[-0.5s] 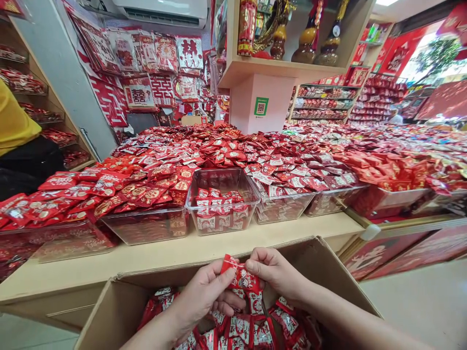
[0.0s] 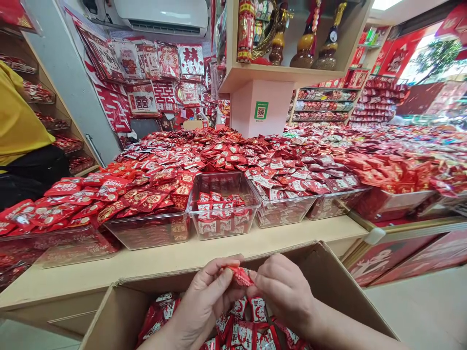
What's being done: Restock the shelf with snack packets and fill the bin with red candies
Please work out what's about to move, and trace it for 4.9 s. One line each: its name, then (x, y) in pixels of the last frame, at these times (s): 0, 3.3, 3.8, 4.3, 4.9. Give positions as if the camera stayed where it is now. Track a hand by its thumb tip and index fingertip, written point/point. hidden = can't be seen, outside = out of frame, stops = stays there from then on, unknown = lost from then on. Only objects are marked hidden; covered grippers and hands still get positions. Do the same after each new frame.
right hand: (255, 289)/(250, 287) (215, 202)/(211, 205) (248, 311)/(238, 298) (250, 300)/(238, 292) (244, 268)/(249, 273)

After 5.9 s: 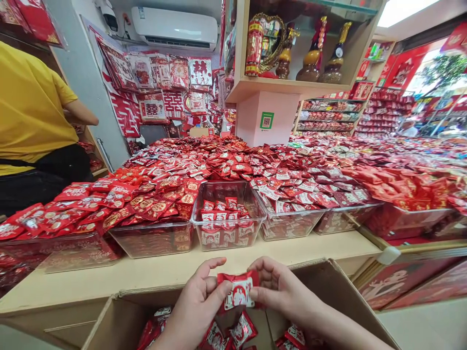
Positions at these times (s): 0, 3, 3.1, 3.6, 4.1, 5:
red and white candy packet: hidden hidden (247, 321) (241, 299) (249, 294) (249, 294)
left hand: (232, 283)/(227, 264) outside/(230, 323) (227, 348)/(240, 307) (248, 310)/(241, 296) (242, 289)/(247, 287) (246, 298)/(250, 288)

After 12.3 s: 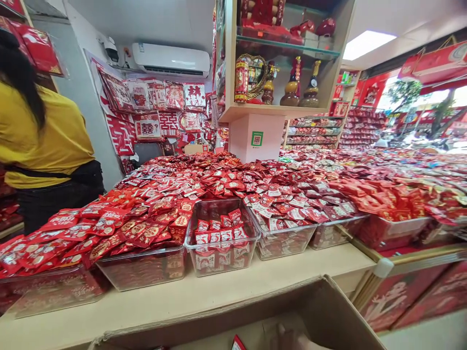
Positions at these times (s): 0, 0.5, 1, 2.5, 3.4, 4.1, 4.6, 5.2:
red and white candy packet: hidden hidden hidden (250, 290) (198, 235) hidden hidden hidden

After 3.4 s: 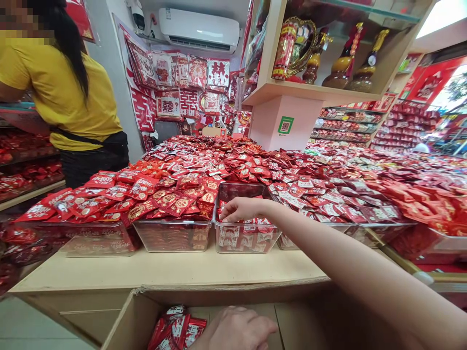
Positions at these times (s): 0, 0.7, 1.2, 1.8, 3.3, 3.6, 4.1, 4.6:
red and white candy packet: hidden hidden hidden (265, 326) (251, 209) (254, 212) (247, 211) (255, 208)
right hand: (225, 225)/(223, 223) (252, 303)/(246, 304) outside/(252, 331) (275, 321)/(273, 305) (253, 223)/(252, 214) (255, 221)/(255, 222) (252, 218)/(251, 220) (263, 218)/(259, 219)

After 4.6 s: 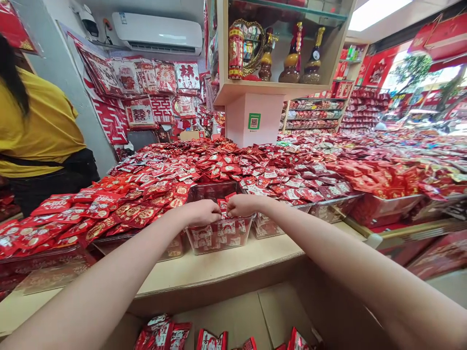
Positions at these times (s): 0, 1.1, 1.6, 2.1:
right hand: (231, 216)/(230, 217) (230, 214)/(224, 214) outside outside

